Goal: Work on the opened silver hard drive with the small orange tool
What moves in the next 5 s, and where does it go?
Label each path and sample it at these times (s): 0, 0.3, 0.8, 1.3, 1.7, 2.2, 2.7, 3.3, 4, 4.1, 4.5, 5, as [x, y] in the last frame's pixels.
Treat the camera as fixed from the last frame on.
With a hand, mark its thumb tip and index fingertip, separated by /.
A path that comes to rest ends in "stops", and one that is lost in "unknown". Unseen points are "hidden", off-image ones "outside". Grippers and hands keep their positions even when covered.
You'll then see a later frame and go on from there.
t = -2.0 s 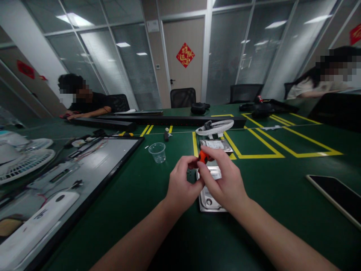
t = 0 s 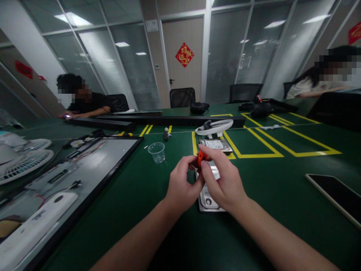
left hand: [202, 171]/[201, 161] [201, 172]/[201, 163] [200, 172]/[201, 164] [200, 172]/[201, 166] [200, 171]/[200, 165] [200, 171]/[200, 165] [201, 172]/[201, 166] [201, 172]/[202, 166] [202, 171]/[205, 167] [203, 172]/[203, 163] [201, 170]/[205, 168] [201, 170]/[204, 168]

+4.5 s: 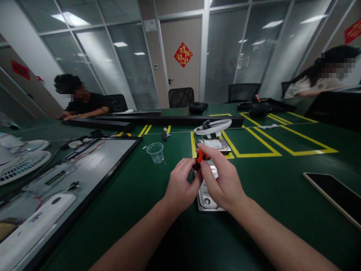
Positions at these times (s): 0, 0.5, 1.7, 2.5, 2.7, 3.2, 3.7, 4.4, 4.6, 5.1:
left hand: [200, 170]/[203, 168] [200, 170]/[203, 168] [201, 171]/[200, 162] [199, 172]/[199, 165] [200, 171]/[202, 166] [199, 171]/[201, 167] [200, 171]/[202, 168] [200, 171]/[200, 161] stops

